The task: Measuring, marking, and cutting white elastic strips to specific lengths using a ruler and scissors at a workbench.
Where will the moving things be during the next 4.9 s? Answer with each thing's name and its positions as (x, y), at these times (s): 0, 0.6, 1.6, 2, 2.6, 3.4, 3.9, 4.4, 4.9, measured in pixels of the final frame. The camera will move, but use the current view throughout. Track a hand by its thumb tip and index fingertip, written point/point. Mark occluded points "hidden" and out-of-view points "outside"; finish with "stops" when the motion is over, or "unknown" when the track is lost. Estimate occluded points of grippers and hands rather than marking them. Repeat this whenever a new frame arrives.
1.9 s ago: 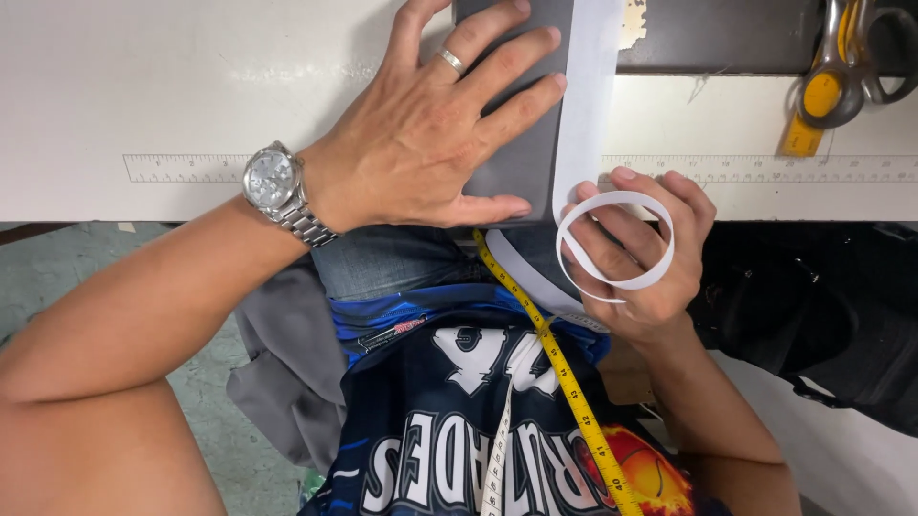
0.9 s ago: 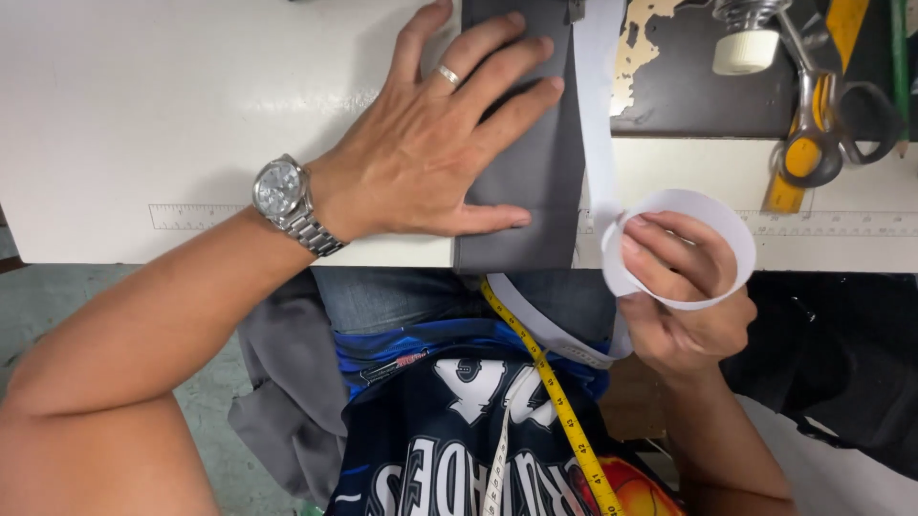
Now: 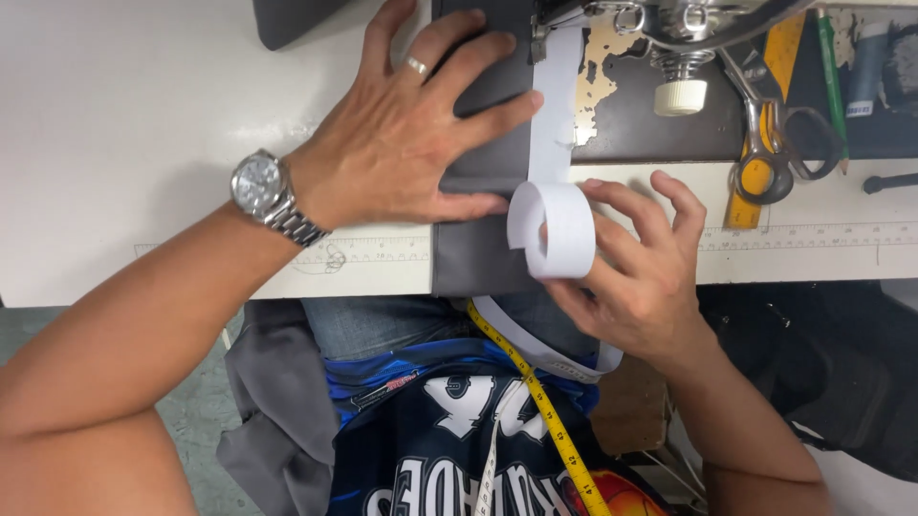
gray fabric band: (485, 100) (492, 209) (499, 178) (487, 115) (502, 197) (484, 96) (487, 147) (487, 75) (498, 189)
white elastic strip: (552, 165) (551, 216) (572, 202) (552, 183) (567, 195) (551, 145) (555, 154) (555, 134) (559, 132)
left hand: (503, 216)/(533, 97) (505, 269)/(524, 160) (501, 256)/(517, 128) (502, 257)/(534, 149) (510, 250)/(528, 121) (504, 236)/(534, 116) (501, 256)/(514, 150) (502, 243)/(534, 135) (505, 249)/(521, 128)
right hand: (541, 256)/(549, 242) (567, 292)/(554, 286) (595, 279)/(591, 270) (558, 281)/(553, 260) (578, 259)/(577, 255) (549, 242)/(555, 235) (572, 242)/(560, 231) (554, 231)/(558, 219) (568, 188)/(570, 187)

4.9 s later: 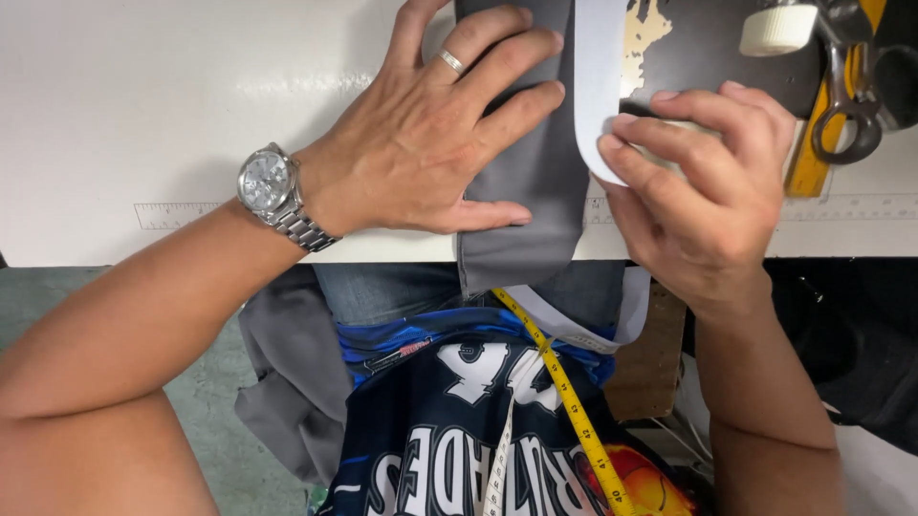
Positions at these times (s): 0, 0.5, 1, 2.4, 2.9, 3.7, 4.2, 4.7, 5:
gray fabric band: (524, 151) (524, 150) (521, 98) (521, 56) (512, 137) (512, 137) (512, 137) (512, 137) (525, 108)
white elastic strip: (597, 86) (593, 80) (593, 39) (602, 28) hidden hidden (591, 7) stops
white elastic strip: (581, 337) (581, 337) (581, 337) (581, 337) (581, 337) (653, 439) (589, 307) (552, 280) (669, 264)
left hand: (528, 217)/(553, 81) (531, 221)/(570, 96) (528, 186)/(569, 39) (526, 198)/(567, 65) (532, 384)/(534, 329) (491, 438)/(510, 393) (585, 271)/(599, 230) (543, 275)/(541, 218) (563, 134)/(567, 60)
right hand: (602, 151)/(605, 150) (595, 150)/(595, 153) (593, 112)/(602, 96) (591, 131)/(599, 91) (717, 290)/(709, 311) (736, 307)/(810, 323) (629, 206)/(699, 189) (655, 204)/(681, 195) (703, 141)/(714, 125)

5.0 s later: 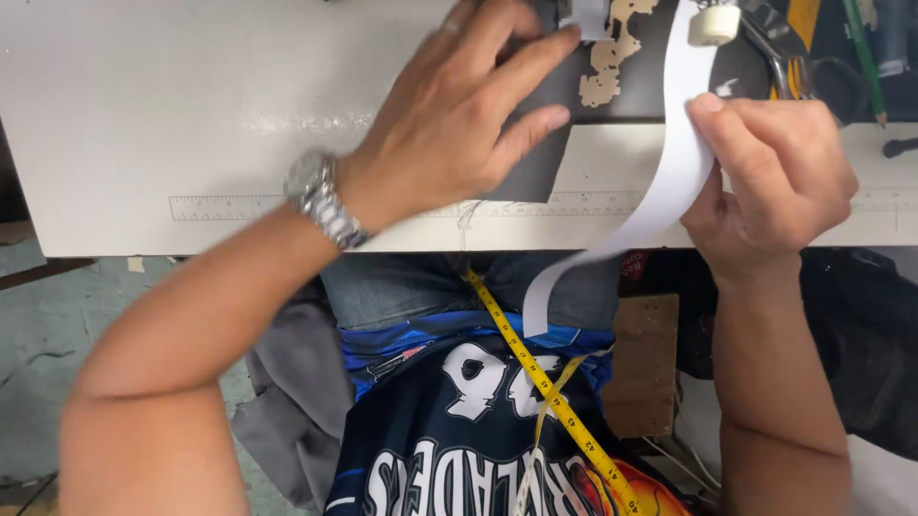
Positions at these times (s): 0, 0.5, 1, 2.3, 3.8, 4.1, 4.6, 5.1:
gray fabric band: (531, 100) (519, 72) (518, 66) (511, 33) (499, 55) (499, 55) (512, 41) (504, 42)
white elastic strip: (663, 201) (594, 175) (589, 177) (580, 170) (554, 247) (634, 203) (582, 170) (584, 169)
left hand: (564, 121)/(567, 58) (542, 147)/(547, 72) (545, 155)/(560, 74) (543, 174)/(556, 76) (572, 226)/(547, 242) (578, 152)/(576, 117) (534, 153)/(556, 73) (535, 155)/(562, 73)
right hand: (685, 121)/(693, 107) (615, 103)/(597, 111) (607, 112)/(596, 119) (600, 136)/(590, 93) (619, 195)/(633, 189) (661, 52)/(668, 43) (594, 95)/(580, 79) (599, 101)/(580, 79)

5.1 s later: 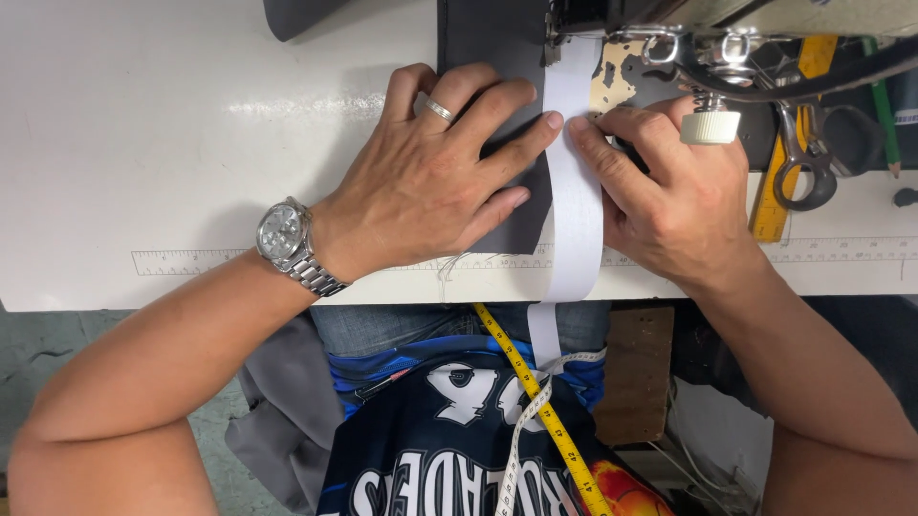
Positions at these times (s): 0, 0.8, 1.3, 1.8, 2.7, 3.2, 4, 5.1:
gray fabric band: (492, 64) (490, 64) (497, 116) (500, 105) (506, 121) (503, 112) (499, 68) (496, 52)
white elastic strip: (575, 215) (568, 214) (563, 214) (565, 205) (582, 245) (575, 254) (600, 216) (561, 213)
left hand: (524, 195)/(552, 116) (529, 208)/(551, 118) (522, 214)/(543, 105) (523, 220)/(543, 95) (507, 247)/(519, 164) (508, 268)/(522, 180) (521, 252)/(535, 130) (507, 275)/(535, 154)
right hand: (593, 140)/(572, 120) (575, 173)/(578, 120) (567, 179)/(572, 100) (565, 172)/(573, 86) (579, 207)/(572, 158) (566, 230)/(560, 199) (562, 201)/(562, 146) (585, 211)/(565, 182)

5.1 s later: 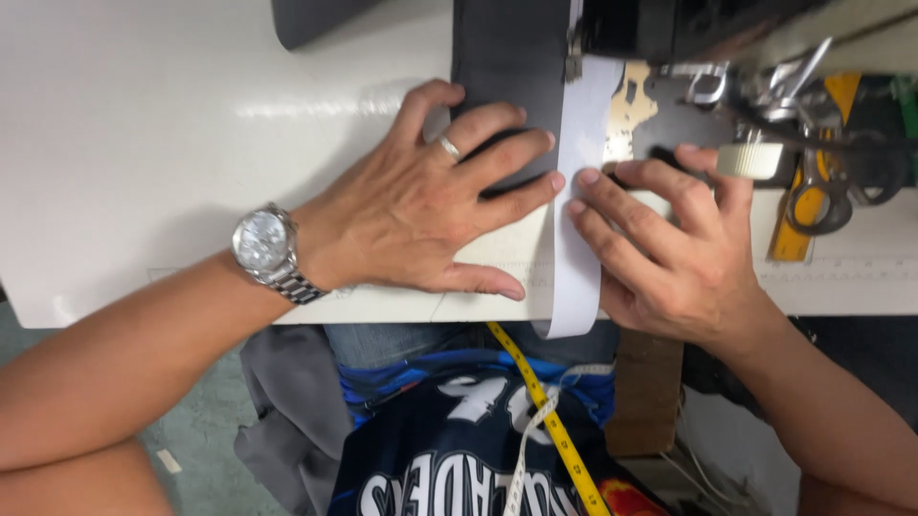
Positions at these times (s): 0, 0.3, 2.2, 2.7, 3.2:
gray fabric band: (509, 72) (504, 22) (395, 13) (335, 163) (329, 155)
white elastic strip: (577, 236) (585, 213) (509, 180) (465, 211) (457, 215)
metal scissors: (821, 172) (821, 172) (821, 172) (816, 145) (817, 177)
left hand: (521, 297)/(549, 177) (529, 280)/(553, 156) (476, 75)/(416, 27) (516, 264)/(432, 171) (508, 258)/(412, 168)
right hand: (601, 235)/(580, 205) (590, 233)/(578, 178) unknown

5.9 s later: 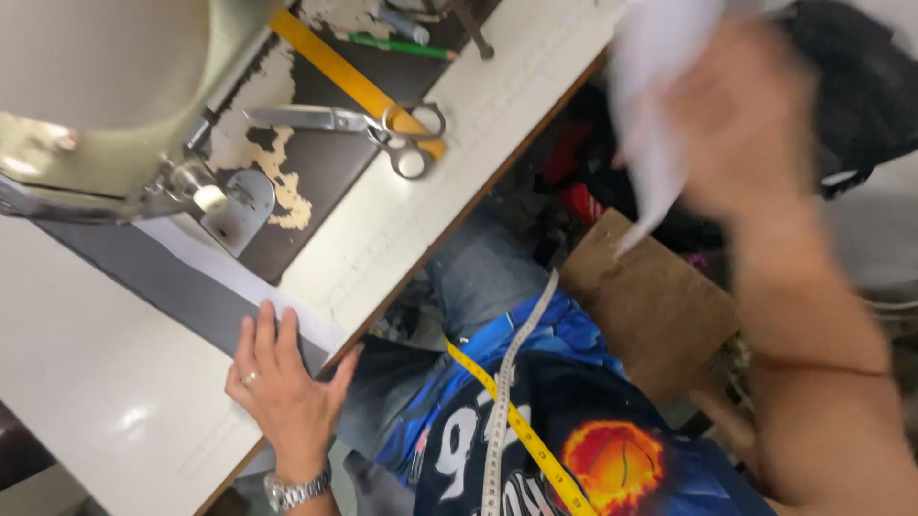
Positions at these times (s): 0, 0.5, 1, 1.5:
gray fabric band: (158, 287) (151, 286) (314, 329) (311, 388)
white elastic strip: hidden (161, 235) (281, 250) (282, 317)
metal scissors: (366, 126) (366, 126) (366, 150) outside
left hand: (363, 347)/(294, 312) (360, 462)/(369, 392) (202, 217)/(167, 190) (312, 354)/(245, 327)

